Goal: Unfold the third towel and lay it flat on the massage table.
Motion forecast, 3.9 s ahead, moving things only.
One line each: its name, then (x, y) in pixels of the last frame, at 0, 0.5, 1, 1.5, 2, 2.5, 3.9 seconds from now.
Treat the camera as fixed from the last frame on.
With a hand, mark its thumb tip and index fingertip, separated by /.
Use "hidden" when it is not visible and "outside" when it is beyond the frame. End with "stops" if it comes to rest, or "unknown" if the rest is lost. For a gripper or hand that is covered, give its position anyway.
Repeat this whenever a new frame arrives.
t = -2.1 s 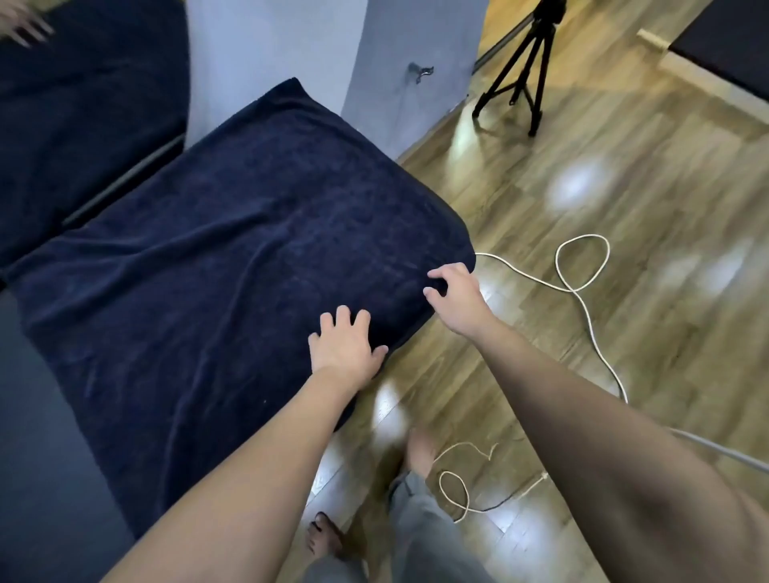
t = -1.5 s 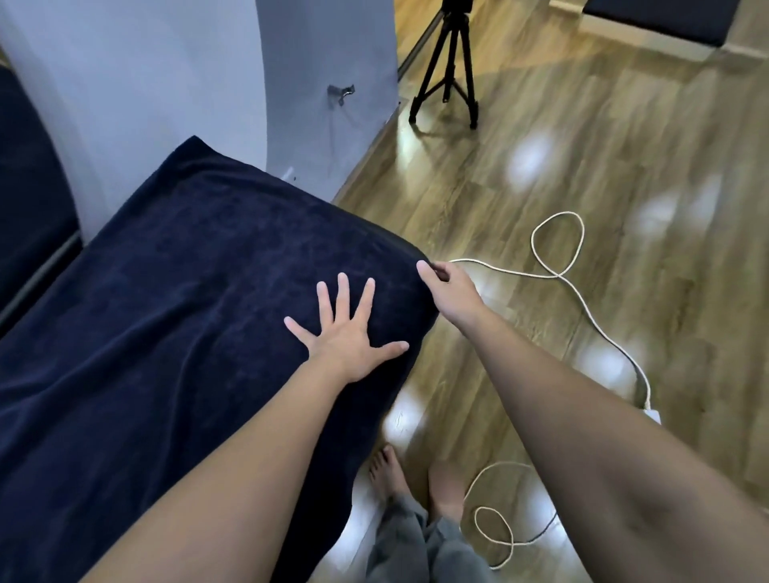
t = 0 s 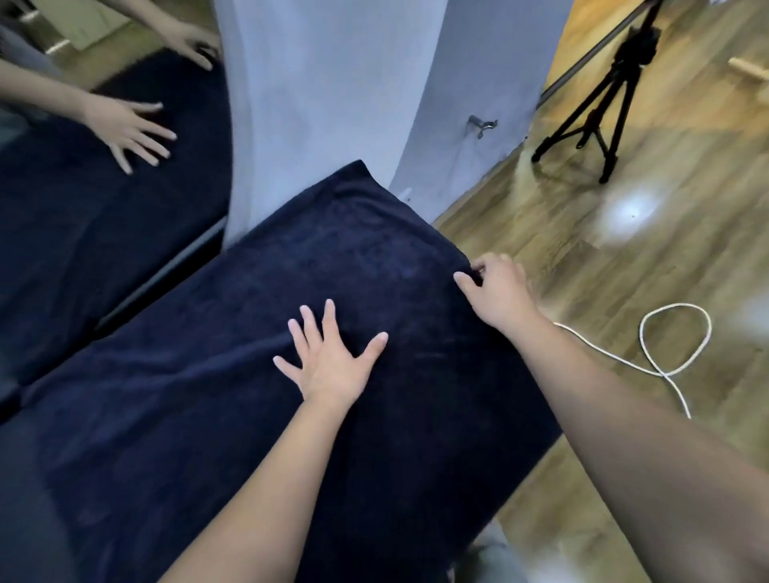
navy blue towel: (282, 403) (303, 356) (289, 325) (285, 351) (286, 398) (314, 377) (338, 375)
left hand: (381, 331)/(322, 300) (357, 264)/(314, 229) (358, 246)/(309, 207) (416, 257)/(376, 226) (430, 263)/(384, 239) (465, 261)/(409, 231) (498, 314)/(462, 307)
right hand: (454, 268)/(468, 266) (368, 188)/(379, 197) (344, 152)/(352, 151) (358, 175)/(370, 191) (409, 232)/(414, 220) (422, 231)/(407, 214) (413, 213)/(392, 225)

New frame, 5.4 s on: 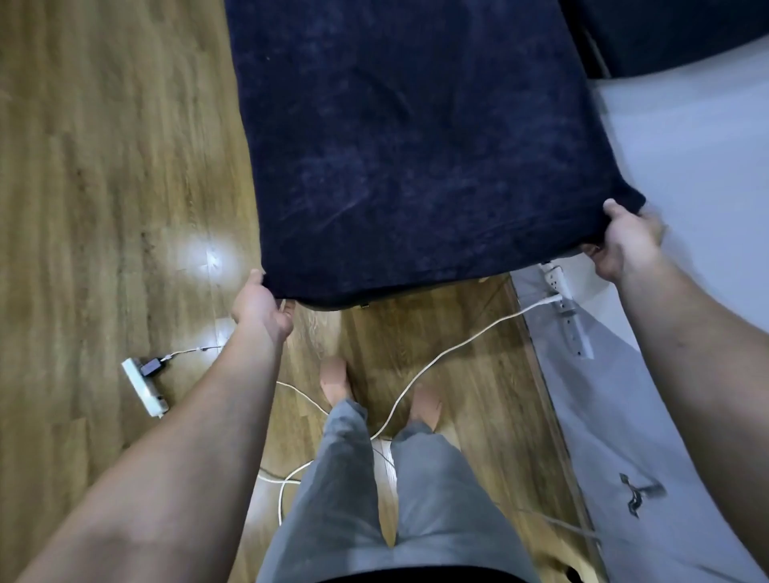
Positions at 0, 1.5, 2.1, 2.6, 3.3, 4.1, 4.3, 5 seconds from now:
navy blue towel: (421, 120) (406, 29) (362, 6) outside outside (358, 10) (367, 8) (384, 13)
left hand: (264, 268)/(272, 267) (105, 52)/(175, 75) outside/(185, 18) outside outside outside outside outside/(240, 19)
right hand: (604, 199)/(608, 196) (671, 6)/(648, 12) outside outside outside outside outside outside

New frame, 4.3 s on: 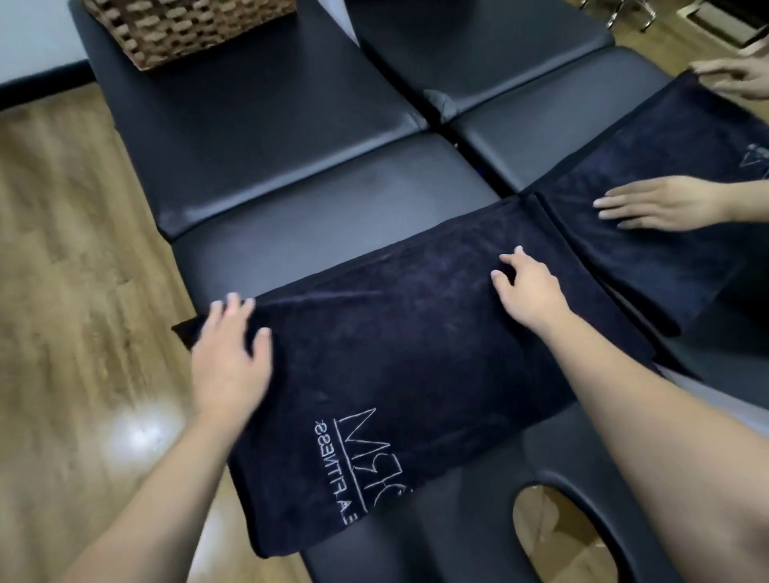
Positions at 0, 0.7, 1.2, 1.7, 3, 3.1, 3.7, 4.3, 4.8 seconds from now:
navy blue towel: (415, 361) (431, 354) (414, 358) (380, 372) (349, 380) (352, 379) (328, 391) (286, 415) (289, 400)
left hand: (259, 329)/(249, 307) (202, 343)/(226, 365) (185, 371)/(200, 380) (184, 383)/(167, 380) (216, 346)/(215, 360) (214, 347)/(213, 364) (190, 360)/(197, 368) (185, 331)/(203, 332) (195, 320)/(209, 311)
right hand: (495, 275)/(501, 261) (411, 337)/(423, 304) (320, 408)/(331, 372) (258, 440)/(285, 402) (274, 553)/(287, 580) (270, 556)/(286, 573) (255, 570)/(263, 579) outside outside

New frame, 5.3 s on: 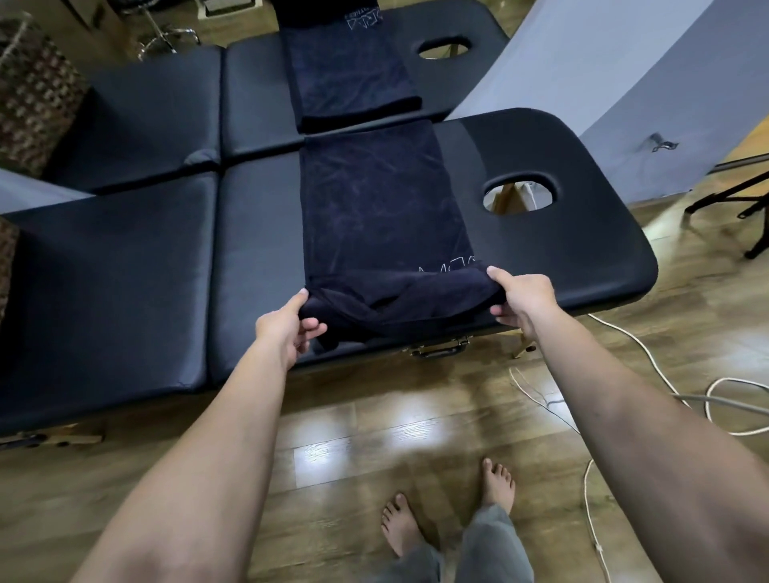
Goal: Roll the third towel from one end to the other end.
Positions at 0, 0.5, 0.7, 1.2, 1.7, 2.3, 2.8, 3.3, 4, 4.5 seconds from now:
navy blue towel: (387, 234) (385, 230) (384, 228) (383, 231) (383, 229) (383, 224) (380, 219) (382, 221) (384, 219) (383, 212)
left hand: (309, 290)/(305, 304) (302, 295)/(303, 300) (328, 285)/(312, 272) (349, 320)/(345, 306) (348, 316)/(345, 303) (344, 274)/(332, 298) (339, 266)/(337, 277) (378, 274)/(364, 283) (383, 279)/(368, 268) (382, 246)/(365, 259)
right hand: (487, 268)/(496, 285) (483, 265)/(477, 278) (447, 283)/(449, 287) (464, 314)/(454, 291) (457, 290)/(457, 290) (446, 266)/(457, 281) (422, 285)/(444, 281) (418, 259)/(433, 267) (408, 248)/(426, 262) (410, 253)/(426, 251)

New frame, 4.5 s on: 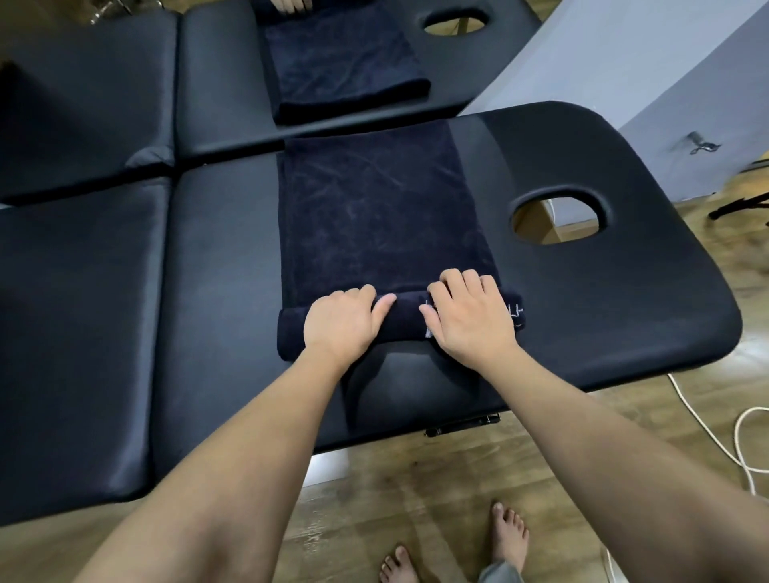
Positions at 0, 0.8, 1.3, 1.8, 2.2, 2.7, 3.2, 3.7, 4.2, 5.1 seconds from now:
navy blue towel: (389, 246) (386, 228) (386, 226) (382, 217) (381, 215) (380, 206) (376, 203) (377, 193) (375, 185) (374, 175)
left hand: (390, 295)/(364, 307) (388, 267)/(367, 290) (386, 264)/(368, 279) (375, 237)/(366, 264) (378, 242)/(369, 258) (375, 210)/(366, 242) (378, 226)/(368, 233) (366, 190)/(363, 221) (366, 187)/(359, 211) (367, 167)/(362, 192)
right hand: (427, 304)/(446, 298) (421, 263)/(435, 273) (408, 252)/(428, 267) (408, 259)/(428, 259) (399, 233)/(419, 246) (399, 236)/(416, 240) (388, 201)/(401, 219) (391, 204)/(410, 218) (390, 189)/(403, 202) (386, 171)/(398, 183)

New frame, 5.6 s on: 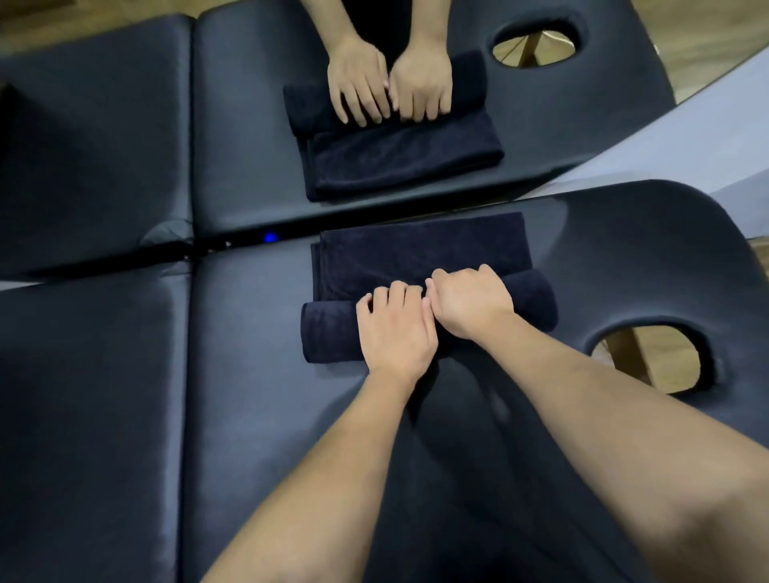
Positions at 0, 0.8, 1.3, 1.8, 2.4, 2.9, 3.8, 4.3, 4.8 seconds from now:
navy blue towel: (425, 295) (424, 281) (423, 265) (424, 259) (423, 254) (426, 263) (427, 287) (428, 294) (427, 313)
left hand: (418, 299)/(412, 307) (418, 269)/(416, 283) (421, 238)/(411, 266) (413, 226)/(412, 253) (421, 212)/(414, 246) (428, 224)/(414, 253) (428, 276)/(410, 277) (425, 238)/(413, 267) (403, 263)/(411, 292)
right hand: (430, 277)/(446, 293) (440, 269)/(445, 274) (443, 233)/(451, 251) (436, 238)/(450, 255) (429, 221)/(433, 240) (454, 246)/(468, 258) (437, 242)/(446, 256) (432, 277)/(442, 274) (421, 340)/(438, 293)

